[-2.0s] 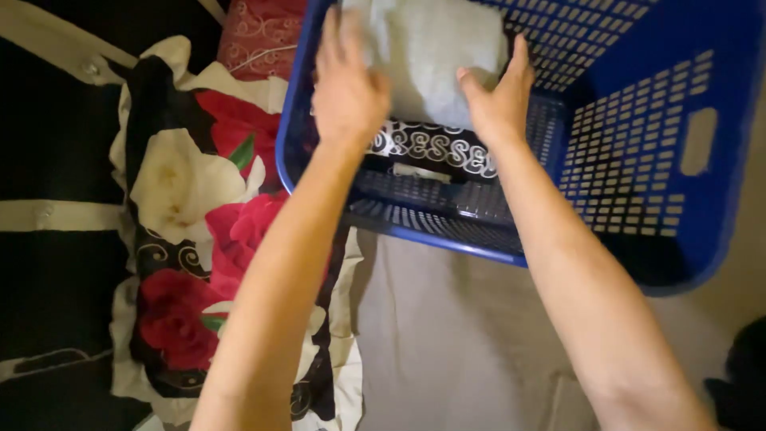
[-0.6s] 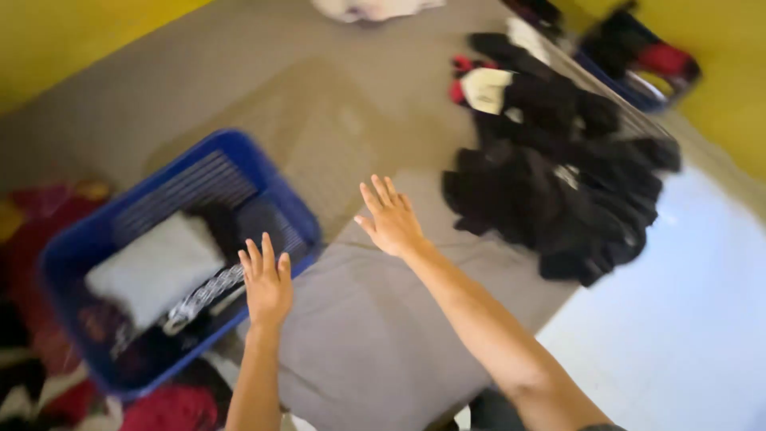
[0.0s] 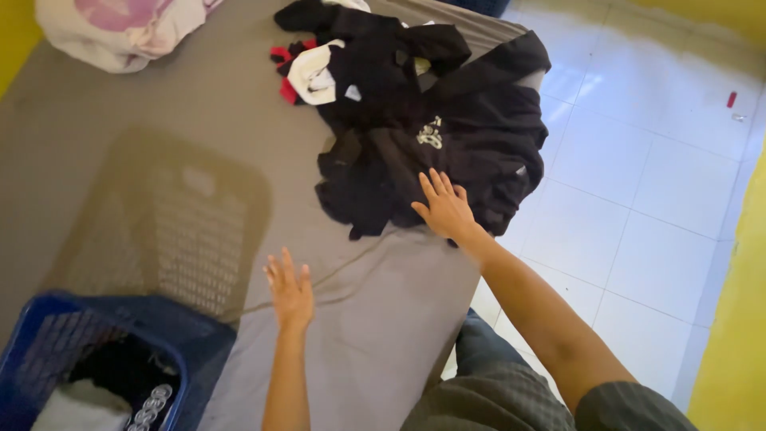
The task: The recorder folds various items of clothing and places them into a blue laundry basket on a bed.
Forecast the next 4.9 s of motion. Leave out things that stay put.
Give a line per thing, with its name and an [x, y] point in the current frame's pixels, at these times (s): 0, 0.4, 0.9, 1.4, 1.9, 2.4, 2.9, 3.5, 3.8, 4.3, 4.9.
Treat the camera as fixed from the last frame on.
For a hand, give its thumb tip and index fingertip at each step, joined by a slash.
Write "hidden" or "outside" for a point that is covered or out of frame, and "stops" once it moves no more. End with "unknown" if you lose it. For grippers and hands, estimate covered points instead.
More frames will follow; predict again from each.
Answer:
black Bike Shed hoodie: [461, 150] [456, 111] [459, 124] [446, 114] [436, 122] [434, 123] [344, 174] [293, 250] [293, 250] [311, 233] [403, 283]
left hand: [306, 268]/[280, 249] [339, 225]/[314, 210] [384, 193]/[363, 184] [393, 176]/[376, 165] [380, 174]/[370, 167] [406, 208]/[394, 194] [295, 396]/[280, 393] [406, 335]/[394, 340] [404, 275]/[390, 288] [369, 300]/[357, 289] [481, 391]/[458, 411]
right hand: [413, 205]/[422, 173] [429, 156]/[435, 140] [417, 176]/[422, 164] [444, 127]/[444, 127] [403, 95]/[413, 56] [439, 48]/[454, 46] [334, 77]/[316, 75] [395, 224]/[397, 217] [436, 209]/[446, 204] [427, 190]/[436, 181] [519, 246]/[533, 244]

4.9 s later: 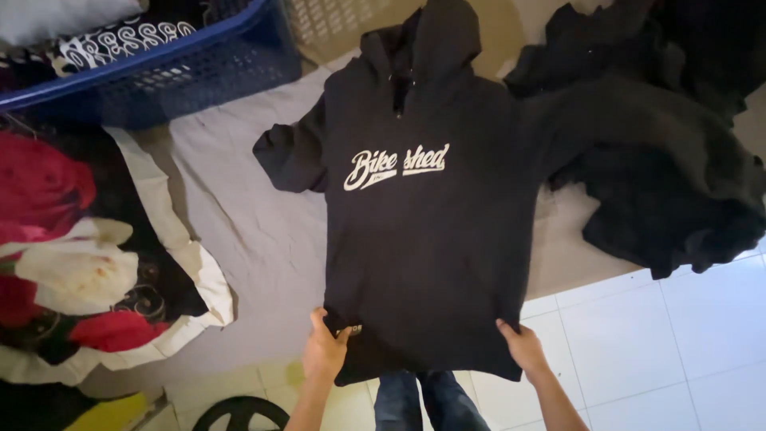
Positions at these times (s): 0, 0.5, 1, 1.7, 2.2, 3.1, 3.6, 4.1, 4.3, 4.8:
black Bike Shed hoodie: [425, 215] [411, 220] [423, 186] [384, 211] [353, 210] [279, 275] [297, 285] [432, 178] [403, 150] [429, 148]
left hand: [348, 327]/[323, 309] [276, 228]/[245, 192] [259, 151]/[238, 146] [382, 163]/[388, 168] [271, 253]/[275, 230] [140, 393]/[129, 381] [110, 395]/[107, 385] [210, 167]/[209, 163] [239, 161]/[209, 159] [402, 239]/[374, 230]
right hand: [502, 320]/[507, 331] [499, 228]/[507, 228] [467, 94]/[503, 79] [420, 185]/[437, 190] [431, 201]/[428, 190] [287, 188]/[272, 144] [385, 234]/[389, 214] [578, 34]/[590, 8] [520, 54]/[542, 25] [520, 208]/[539, 207]

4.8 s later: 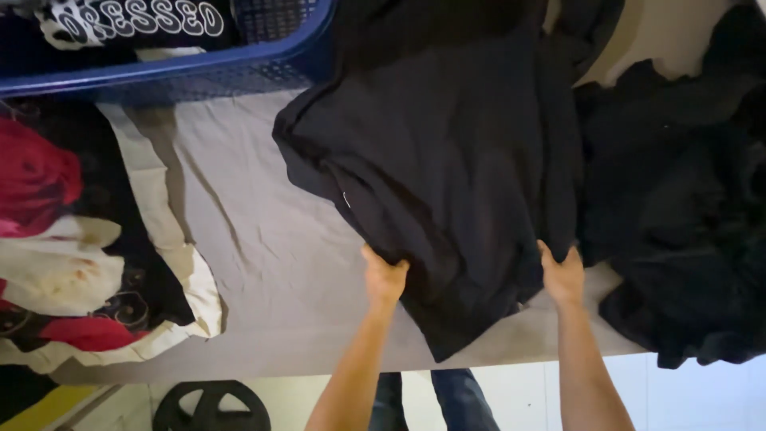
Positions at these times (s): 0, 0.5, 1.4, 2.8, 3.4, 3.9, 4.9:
black Bike Shed hoodie: [449, 162] [398, 233] [384, 226] [411, 218] [374, 215] [363, 200] [391, 206]
left hand: [404, 260]/[373, 243] [284, 342]/[266, 328] [115, 311]/[97, 322] [401, 254]/[397, 224] [487, 180]/[528, 153] [493, 139]/[502, 117] [545, 177]/[530, 181]
right hand: [541, 245]/[562, 243] [482, 364]/[494, 369] [520, 158]/[539, 160] [692, 281]/[753, 256] [615, 362]/[667, 324] outside outside/[524, 416]

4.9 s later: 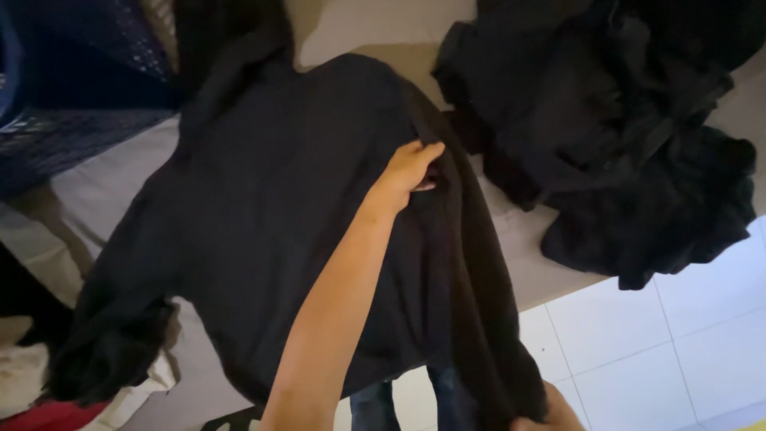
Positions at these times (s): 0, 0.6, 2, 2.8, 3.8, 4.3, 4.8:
black Bike Shed hoodie: [305, 215] [295, 220] [293, 236] [259, 232] [159, 272] [134, 284] [197, 262]
left hand: [441, 138]/[435, 146] [361, 168]/[343, 155] [402, 263]/[401, 230] [37, 421]/outside [21, 429]/outside outside [231, 430]/[222, 409]
right hand: [513, 409]/[503, 367] [443, 398]/[449, 387] [398, 342]/[402, 308] [176, 269]/[164, 262] [38, 237]/[16, 238] [23, 231]/outside [71, 216]/[59, 191]

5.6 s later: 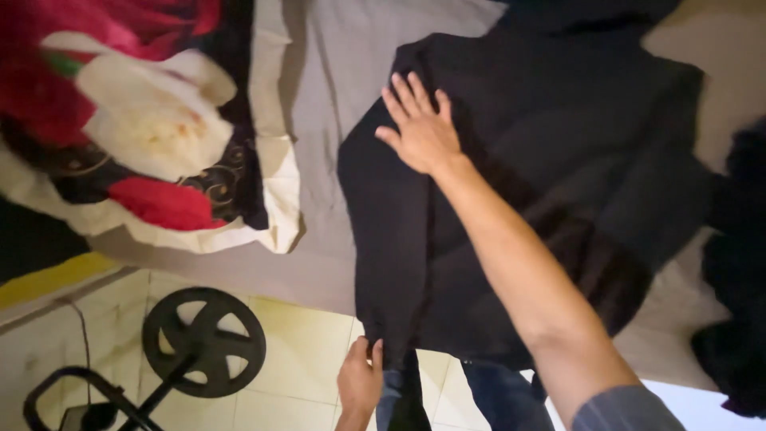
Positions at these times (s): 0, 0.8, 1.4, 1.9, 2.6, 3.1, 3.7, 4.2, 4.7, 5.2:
black Bike Shed hoodie: [527, 192] [529, 198] [559, 196] [513, 196] [508, 202] [508, 202] [490, 207] [553, 221] [598, 238] [598, 238]
left hand: [379, 343]/[369, 352] [600, 397]/[596, 392] [578, 401]/[578, 398] [528, 371]/[552, 365] [565, 366]/[581, 330] [430, 333]/[427, 308] [424, 334]/[406, 309] [536, 371]/[521, 331] [546, 362]/[553, 323] [528, 250]/[531, 225]
right hand: [382, 123]/[386, 83] [700, 168]/[727, 149] [708, 147]/[746, 118] [648, 111]/[669, 105] [597, 112]/[626, 93] [485, 139]/[492, 114] [456, 88]/[461, 75] [592, 142]/[604, 105] [515, 183]/[532, 141] [640, 146]/[658, 126]

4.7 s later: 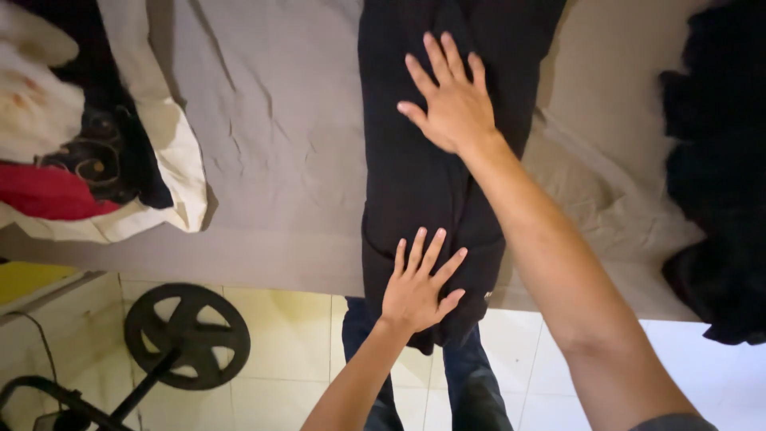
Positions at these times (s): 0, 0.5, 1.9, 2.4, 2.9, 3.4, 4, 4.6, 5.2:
black Bike Shed hoodie: [443, 162] [443, 162] [440, 78] [433, 93] [434, 94] [461, 55] [455, 117] [453, 105] [453, 105]
left hand: [464, 291]/[465, 249] [417, 174]/[413, 145] outside outside outside outside [390, 119]/[404, 88] [411, 101]/[455, 49] [447, 102]/[440, 48]
right hand: [399, 107]/[407, 56] [522, 40]/[538, 13] [497, 9]/[495, 6] outside [520, 4]/outside outside [552, 135]/[540, 98] [502, 54]/[524, 5] [487, 74]/[522, 31]

